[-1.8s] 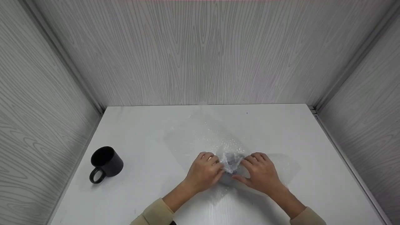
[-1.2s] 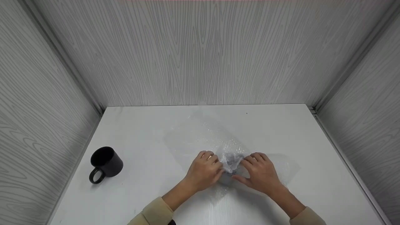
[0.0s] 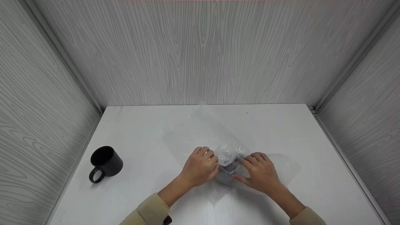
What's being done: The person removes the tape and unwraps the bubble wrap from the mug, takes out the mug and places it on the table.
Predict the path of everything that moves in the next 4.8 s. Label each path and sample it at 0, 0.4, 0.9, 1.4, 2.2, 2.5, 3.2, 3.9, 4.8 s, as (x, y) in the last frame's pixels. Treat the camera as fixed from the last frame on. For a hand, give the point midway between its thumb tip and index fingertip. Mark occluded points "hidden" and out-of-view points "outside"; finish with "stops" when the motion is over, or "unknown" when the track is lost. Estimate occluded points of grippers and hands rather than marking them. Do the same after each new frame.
left hand: (214, 159) (212, 158) (209, 156) (206, 155) (199, 153) (196, 152) (190, 152) (185, 153) (181, 155)

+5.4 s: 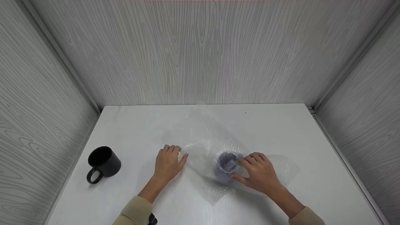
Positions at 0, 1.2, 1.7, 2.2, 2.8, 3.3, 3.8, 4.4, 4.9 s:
left hand: (181, 150) (197, 151) (208, 154) (217, 159) (224, 161) (226, 163) (226, 161) (226, 160) (225, 158)

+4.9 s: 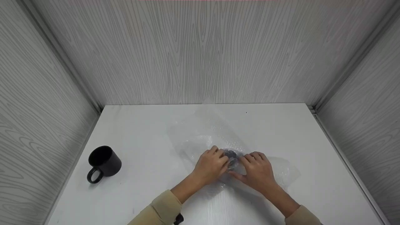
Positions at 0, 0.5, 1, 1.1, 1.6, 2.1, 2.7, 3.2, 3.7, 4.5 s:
clear bubble wrap sheet: (226, 153) (226, 152) (226, 152) (226, 152) (224, 153) (223, 154) (219, 156) (217, 159) (216, 160) (216, 163)
left hand: (225, 158) (224, 156) (221, 153) (221, 153) (218, 154) (214, 156) (205, 162) (198, 172) (194, 177) (200, 174)

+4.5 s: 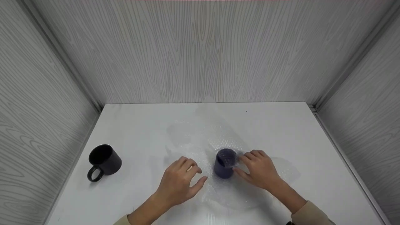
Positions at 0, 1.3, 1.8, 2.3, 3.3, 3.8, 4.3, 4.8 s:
clear bubble wrap sheet: (216, 161) (221, 166) stops
left hand: (200, 173) (214, 160) (213, 158) (216, 161) stops

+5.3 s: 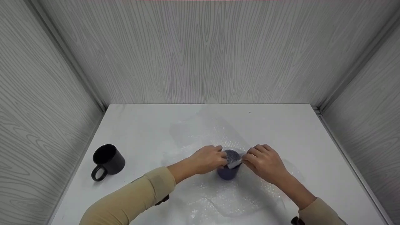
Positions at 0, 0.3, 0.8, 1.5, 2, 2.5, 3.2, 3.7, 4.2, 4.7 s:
right hand: (240, 155) (242, 154) (246, 150) (253, 145) (257, 143) (259, 141) (257, 139) (257, 137) (259, 136) (256, 141)

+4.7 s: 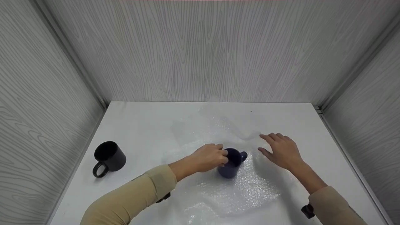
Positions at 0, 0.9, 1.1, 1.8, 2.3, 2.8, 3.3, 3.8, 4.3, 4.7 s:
left hand: (220, 162) (220, 162) (220, 162) (222, 161) (232, 160) (235, 156) (234, 158) (233, 158) (232, 158) (228, 158)
right hand: (257, 140) (250, 158) (249, 160) (248, 164) stops

